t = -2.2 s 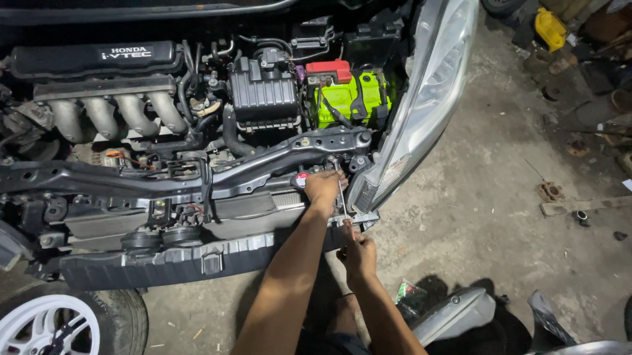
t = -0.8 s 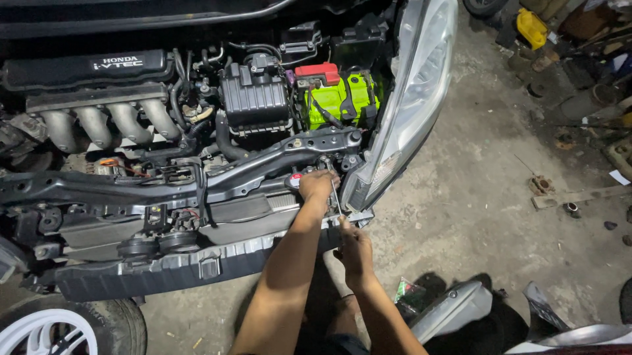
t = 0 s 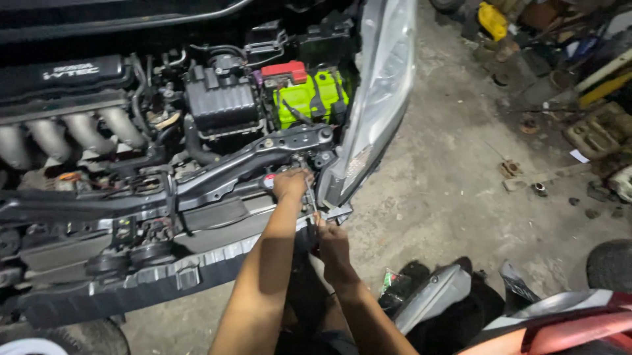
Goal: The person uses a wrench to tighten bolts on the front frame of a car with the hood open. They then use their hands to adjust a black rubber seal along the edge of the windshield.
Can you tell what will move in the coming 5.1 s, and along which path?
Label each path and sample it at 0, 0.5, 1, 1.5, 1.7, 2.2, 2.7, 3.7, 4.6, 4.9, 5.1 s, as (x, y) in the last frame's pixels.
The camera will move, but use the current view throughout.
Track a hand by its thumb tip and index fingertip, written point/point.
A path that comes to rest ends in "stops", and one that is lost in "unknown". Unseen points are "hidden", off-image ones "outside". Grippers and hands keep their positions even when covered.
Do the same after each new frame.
orange-handled socket wrench: (316, 212) (314, 209) (315, 209) (311, 207) (315, 206) (317, 209) (315, 209) (321, 200) stops
left hand: (311, 172)/(309, 169) (307, 169)/(303, 166) (307, 168)/(303, 166) (308, 169)/(307, 165) (309, 169)/(306, 165) (307, 168)/(307, 167) (307, 168)/(306, 166) (314, 164)/(314, 161) stops
right hand: (318, 219)/(315, 232) (314, 222)/(309, 229) (316, 214)/(315, 229) (309, 217)/(316, 226) (312, 220)/(319, 228) (318, 216)/(321, 226) (316, 212)/(317, 228) (325, 209)/(331, 232) (324, 212)/(319, 224) stops

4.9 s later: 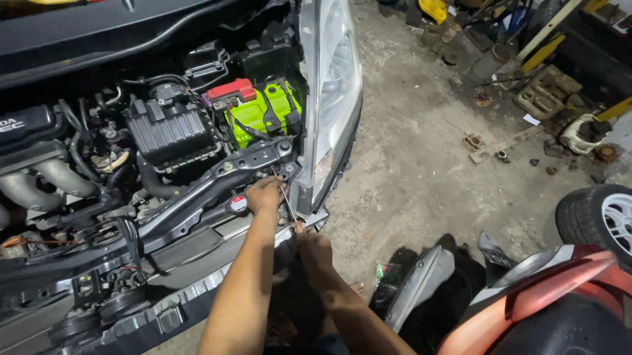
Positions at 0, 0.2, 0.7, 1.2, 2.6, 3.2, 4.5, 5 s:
orange-handled socket wrench: (293, 217) (292, 217) (290, 218) (291, 218) (339, 162) (309, 128) (304, 124) (302, 128)
left hand: (282, 178)/(279, 176) (283, 178)/(279, 176) (283, 180)/(278, 176) (284, 179)/(278, 175) (297, 162)/(293, 164) (297, 173)/(289, 162) (300, 154)/(300, 152) (298, 157)/(298, 154)
right hand: (291, 229)/(294, 244) (294, 230)/(295, 243) (292, 227)/(299, 237) (286, 230)/(296, 233) (343, 156)/(362, 151) (316, 106)/(309, 80) (312, 107)/(299, 84) (309, 97)/(296, 83)

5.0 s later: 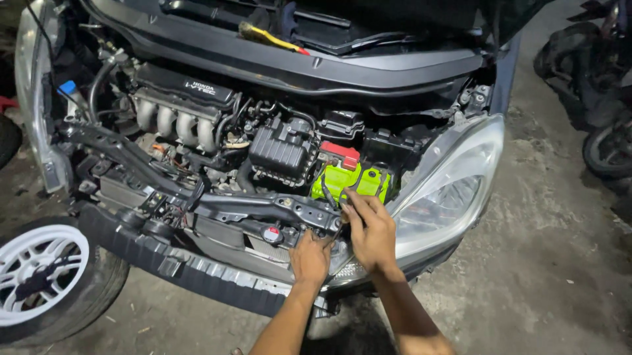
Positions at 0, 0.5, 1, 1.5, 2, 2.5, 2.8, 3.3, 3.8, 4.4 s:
right hand: (349, 208)/(347, 189) (343, 203)/(342, 189) (334, 204)/(336, 187) (327, 211)/(332, 189) (341, 211)/(344, 189) (335, 211)/(339, 189) (337, 212)/(339, 189) (331, 209)/(337, 185) (335, 208)/(337, 182) (331, 207)/(343, 181)

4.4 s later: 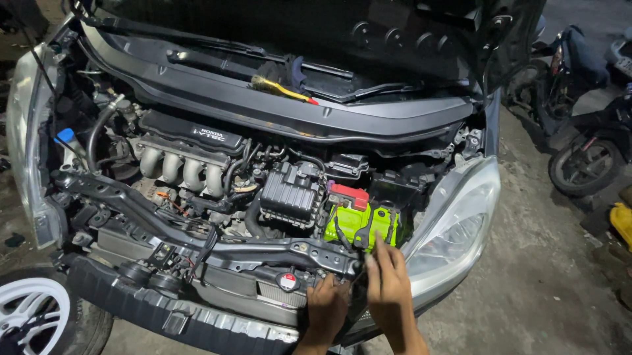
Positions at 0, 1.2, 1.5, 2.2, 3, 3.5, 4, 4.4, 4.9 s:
orange-handled socket wrench: (363, 268) (355, 265) (357, 265) (389, 268) (573, 122) (544, 113) (546, 101) stops
left hand: (348, 287)/(347, 291) (344, 291)/(342, 295) (341, 287)/(343, 291) (351, 293)/(341, 271) (519, 148)/(514, 147) (502, 140)/(500, 137) stops
right hand: (368, 262)/(376, 235) (355, 256)/(366, 229) (358, 261)/(363, 233) (392, 275)/(396, 265) (608, 107)/outside (576, 106)/(591, 84) (594, 76)/(595, 62) (599, 80)/(599, 68) (590, 83)/(594, 69)

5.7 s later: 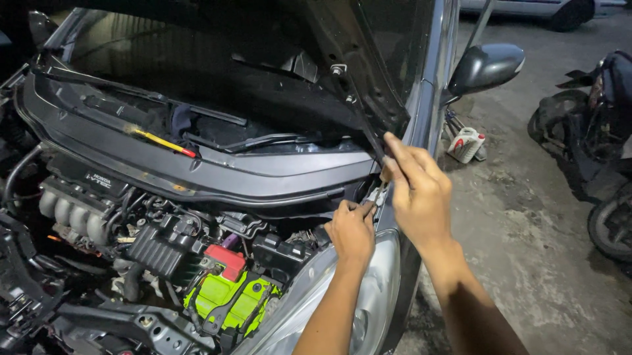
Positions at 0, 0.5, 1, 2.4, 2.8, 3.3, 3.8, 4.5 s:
right hand: (388, 159)/(382, 139) (373, 164)/(372, 146) (397, 157)/(392, 134) (383, 165)/(381, 143) (388, 164)/(390, 140) (400, 156)/(393, 130) (392, 157)/(392, 135) (379, 158)/(380, 139)

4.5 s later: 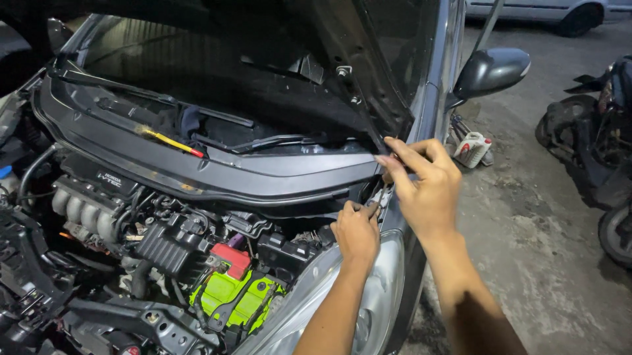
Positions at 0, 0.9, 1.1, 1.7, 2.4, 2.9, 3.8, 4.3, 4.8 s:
orange-handled socket wrench: (387, 178) (387, 169) (387, 173) (388, 170) (390, 175) (399, 170) (397, 165) stops
left hand: (376, 212)/(378, 208) (376, 211)/(378, 207) (376, 211)/(377, 207) (375, 211)/(377, 207) (375, 211)/(377, 207) (376, 210)/(374, 195) (374, 217)/(379, 202) stops
right hand: (385, 155)/(387, 137) (388, 151)/(381, 130) (388, 155)/(385, 132) (392, 150)/(383, 131) (387, 166)/(386, 136) (397, 158)/(407, 134) (401, 144)/(404, 118) (388, 147)/(392, 126) (393, 147)/(395, 123)

